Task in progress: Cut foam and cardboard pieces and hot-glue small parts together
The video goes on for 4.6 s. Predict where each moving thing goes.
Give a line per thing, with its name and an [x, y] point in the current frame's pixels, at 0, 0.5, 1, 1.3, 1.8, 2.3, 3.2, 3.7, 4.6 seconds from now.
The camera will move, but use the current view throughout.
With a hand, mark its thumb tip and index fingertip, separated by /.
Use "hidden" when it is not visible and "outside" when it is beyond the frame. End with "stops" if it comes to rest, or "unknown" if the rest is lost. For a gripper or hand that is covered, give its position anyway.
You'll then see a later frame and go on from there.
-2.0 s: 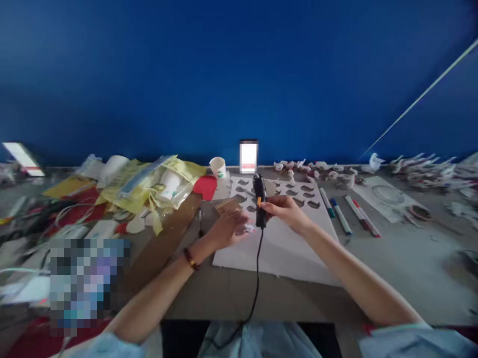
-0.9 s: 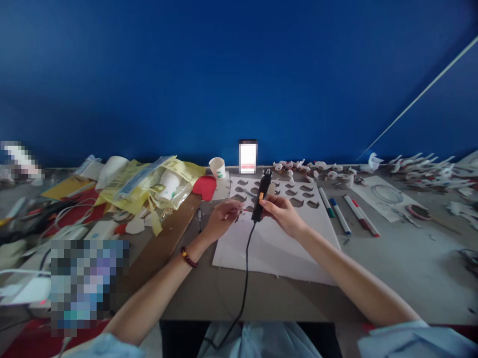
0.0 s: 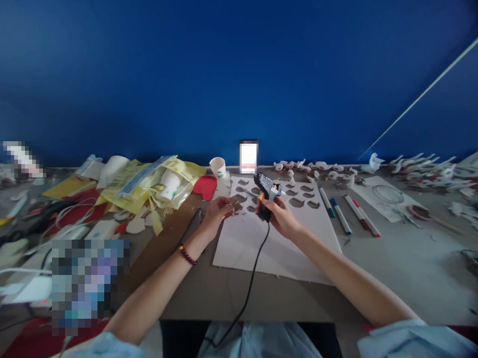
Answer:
black hot glue gun: [266, 190] [269, 199] [265, 205] [263, 206] [262, 207] [262, 207] [262, 207] [263, 207] [251, 215]
small cardboard piece: [238, 204] [237, 204] [239, 202] [240, 204] [240, 204] [240, 204] [240, 204] [240, 205] [222, 195]
left hand: [236, 206]/[229, 204] [238, 206]/[233, 206] [237, 206]/[237, 203] [238, 208]/[237, 204] [238, 209]/[238, 204] [237, 209]/[238, 205] [239, 208]/[239, 205] [239, 208]/[238, 205] [223, 196]/[222, 196]
right hand: [262, 201]/[261, 199] [263, 205]/[267, 213] [256, 209]/[258, 218] [255, 210]/[258, 221] [254, 212]/[258, 224] [254, 213]/[258, 223] [254, 213]/[259, 225] [254, 213]/[257, 222] [248, 216]/[255, 219]

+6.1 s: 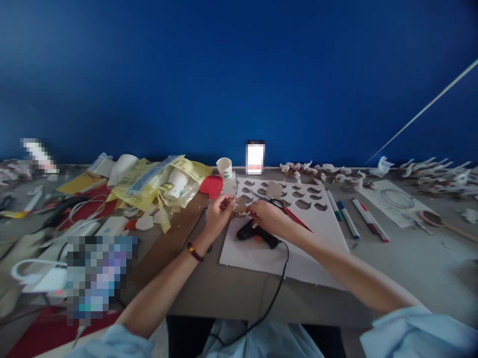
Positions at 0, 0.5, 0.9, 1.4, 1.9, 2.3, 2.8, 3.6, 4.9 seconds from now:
small cardboard piece: [234, 199] [236, 199] [238, 200] [246, 204] [247, 204] [247, 205] [247, 206] stops
left hand: [235, 200]/[235, 200] [235, 201]/[235, 200] [238, 203]/[237, 201] [245, 207]/[244, 206] [247, 209]/[246, 207] [246, 210]/[246, 207] [247, 211]/[247, 208] [246, 211]/[248, 209] [243, 215]/[251, 212]
right hand: [252, 213]/[246, 215] [243, 215]/[239, 216] [253, 207]/[248, 203] [252, 207]/[252, 204] [252, 206]/[255, 203] [252, 206]/[255, 205] [251, 208]/[254, 206] [253, 209]/[254, 207] [255, 214]/[253, 213]

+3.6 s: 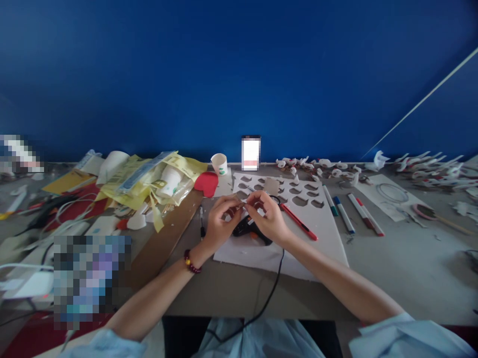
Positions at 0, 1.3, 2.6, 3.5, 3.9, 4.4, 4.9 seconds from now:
left hand: [241, 208]/[243, 206] [238, 212]/[246, 209] [240, 212]/[244, 212] [241, 215]/[245, 214] [239, 215]/[243, 208] [246, 218]/[245, 219] [230, 206]/[233, 208]
right hand: [247, 206]/[248, 204] [250, 211]/[247, 211] [251, 211]/[249, 213] [251, 210]/[248, 213] [251, 210]/[249, 213] [255, 204]/[251, 205] [254, 202]/[258, 203]

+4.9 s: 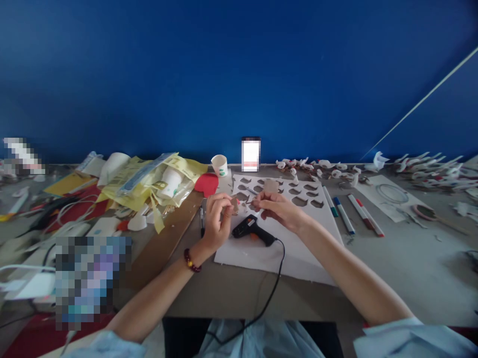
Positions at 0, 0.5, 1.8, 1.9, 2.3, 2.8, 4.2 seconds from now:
left hand: [230, 207]/[233, 209] [237, 206]/[238, 208] [244, 210]/[244, 209] [243, 209]/[244, 209] [241, 208]/[241, 210] [240, 205]/[240, 208] [239, 210]/[242, 205]

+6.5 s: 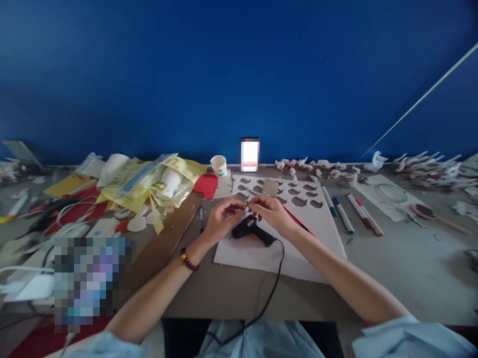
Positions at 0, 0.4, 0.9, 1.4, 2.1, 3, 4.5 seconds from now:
black hot glue gun: [250, 228] [250, 228] [250, 228] [250, 228] [250, 228] [250, 228] [271, 201]
left hand: [245, 212]/[244, 207] [244, 211]/[244, 208] [242, 210]/[242, 211] [243, 212]/[245, 214] [244, 212]/[246, 211] [242, 207]/[239, 204] [237, 204]/[234, 206]
right hand: [249, 204]/[249, 208] [250, 204]/[249, 207] [248, 205]/[248, 204] [250, 204]/[248, 203] [256, 202]/[251, 203] [267, 194]/[264, 194] [259, 216]/[265, 215]

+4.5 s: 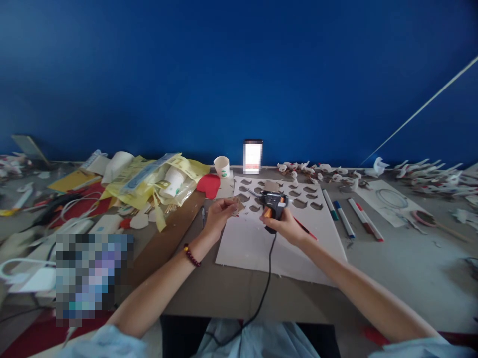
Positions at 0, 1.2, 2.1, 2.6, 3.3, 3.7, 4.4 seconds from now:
black hot glue gun: [273, 203] [268, 217] stops
left hand: [239, 204]/[236, 206] [246, 210]/[241, 210] stops
right hand: [260, 217]/[266, 216] [258, 224]/[262, 237] stops

